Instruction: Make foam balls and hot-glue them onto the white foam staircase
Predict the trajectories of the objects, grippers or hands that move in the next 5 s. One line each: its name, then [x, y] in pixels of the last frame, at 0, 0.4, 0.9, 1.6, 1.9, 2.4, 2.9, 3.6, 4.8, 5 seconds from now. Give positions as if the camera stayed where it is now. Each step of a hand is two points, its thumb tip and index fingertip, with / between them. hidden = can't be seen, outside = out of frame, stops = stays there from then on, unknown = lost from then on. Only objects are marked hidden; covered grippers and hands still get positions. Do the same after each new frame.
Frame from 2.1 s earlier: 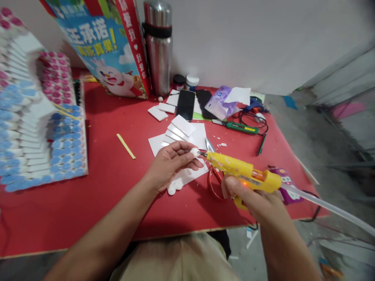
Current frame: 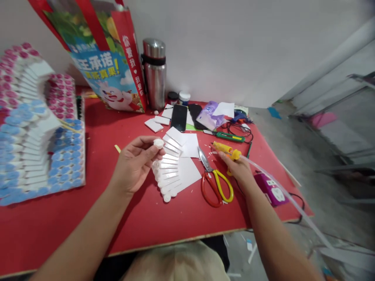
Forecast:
small white foam disc: [159, 143] [148, 139] [153, 139] [156, 130] [161, 135] [163, 138] hidden hidden hidden hidden
left hand: [161, 146]/[158, 139] [151, 142]/[147, 137] [156, 140]/[151, 139] [159, 131]/[154, 129] [163, 138]/[160, 133] [165, 141]/[165, 136] [163, 145]/[168, 134] [162, 144]/[169, 132] [162, 144]/[164, 138] [163, 144]/[164, 138]
right hand: [220, 152]/[218, 155] [223, 164]/[230, 168] [189, 187]/[190, 179] [196, 170]/[193, 167] [185, 138]/[186, 142] [174, 135]/[173, 135] [166, 141]/[165, 140] [168, 142]/[168, 141] stops

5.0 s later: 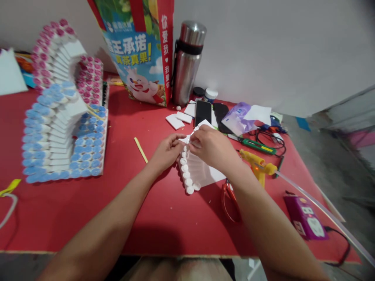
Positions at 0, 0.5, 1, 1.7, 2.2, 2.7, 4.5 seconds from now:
left hand: [185, 145]/[187, 138] [186, 143]/[188, 139] [187, 148]/[188, 140] [191, 144]/[184, 143] [190, 145]/[184, 144] [191, 146]/[184, 144] [178, 133]/[172, 133]
right hand: [192, 143]/[192, 145] [198, 141]/[192, 135] [193, 143]/[185, 142] [197, 144]/[189, 139] [194, 145]/[188, 142] [194, 145]/[187, 143] [219, 165]/[217, 165]

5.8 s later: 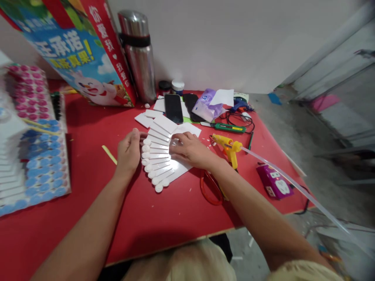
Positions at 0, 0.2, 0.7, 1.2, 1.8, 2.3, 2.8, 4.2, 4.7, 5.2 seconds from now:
yellow hot glue gun: [229, 146] [229, 146] [229, 146] [229, 146] [229, 146] [229, 146] [229, 146] [199, 124] [183, 135] [182, 137]
small white foam disc: hidden hidden hidden hidden [190, 157] [179, 156] [172, 154] [141, 130] [149, 133] [148, 133]
left hand: [137, 129]/[147, 137] [136, 128]/[149, 137] [138, 126]/[152, 137] [138, 127]/[154, 138] [149, 136]/[151, 130] [183, 160]/[184, 153] [176, 155]/[179, 150] [143, 132]/[141, 125] [148, 135]/[147, 129] [148, 135]/[147, 129]
right hand: [171, 156]/[169, 152] [169, 154]/[168, 150] [169, 152]/[169, 152] [170, 152]/[168, 150] [188, 161]/[186, 154] [181, 154]/[180, 162] [238, 165]/[237, 169] [189, 128]/[184, 140] [174, 141]/[177, 155] [173, 143]/[180, 161]

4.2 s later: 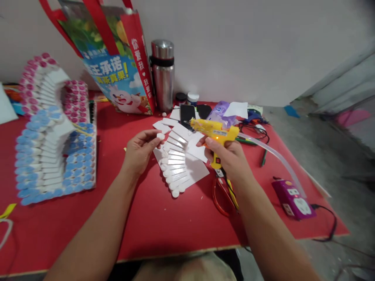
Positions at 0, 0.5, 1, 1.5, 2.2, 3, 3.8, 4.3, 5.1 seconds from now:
yellow hot glue gun: [216, 134] [198, 143] [197, 145] [197, 145] [197, 147] [199, 149] stops
small white foam disc: [161, 137] [167, 139] stops
left hand: [162, 138]/[161, 132] [166, 141]/[165, 136] stops
right hand: [207, 138]/[200, 148] [191, 148]/[192, 162] [190, 150]/[195, 167] [189, 151]/[196, 168] [188, 153]/[196, 170] [187, 157]/[186, 159] [188, 155]/[191, 171] [189, 152]/[194, 172] [188, 155]/[197, 175]

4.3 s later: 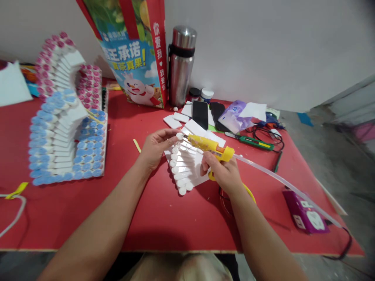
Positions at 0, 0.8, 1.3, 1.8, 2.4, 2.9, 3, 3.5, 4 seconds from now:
right hand: [203, 151]/[205, 172] [201, 154]/[208, 176] [201, 154]/[206, 174] [199, 155]/[197, 164] [198, 157]/[201, 167] [199, 155]/[200, 166] [200, 155]/[201, 167] [200, 154]/[205, 172] [199, 155]/[199, 170]

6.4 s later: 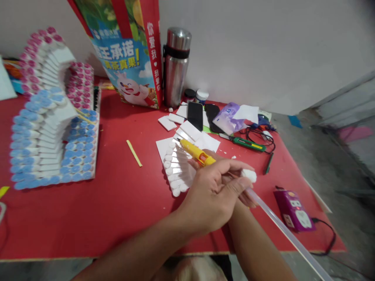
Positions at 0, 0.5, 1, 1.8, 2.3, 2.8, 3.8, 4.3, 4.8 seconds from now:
yellow hot glue gun: [200, 156] [205, 156] [211, 156] [211, 157] [209, 158] [212, 159] [210, 160] [251, 158] [256, 168]
small white foam disc: [249, 176] [259, 180] [173, 140] [173, 140] [171, 139] [171, 140] [171, 139] [167, 139] [184, 154]
left hand: [272, 179]/[258, 175] [272, 188]/[264, 175] [174, 141]/[174, 135] [174, 143]/[174, 135] [174, 142]/[173, 134] [172, 142]/[171, 136] [171, 141]/[170, 135] [168, 141]/[169, 135] [184, 156]/[187, 149]

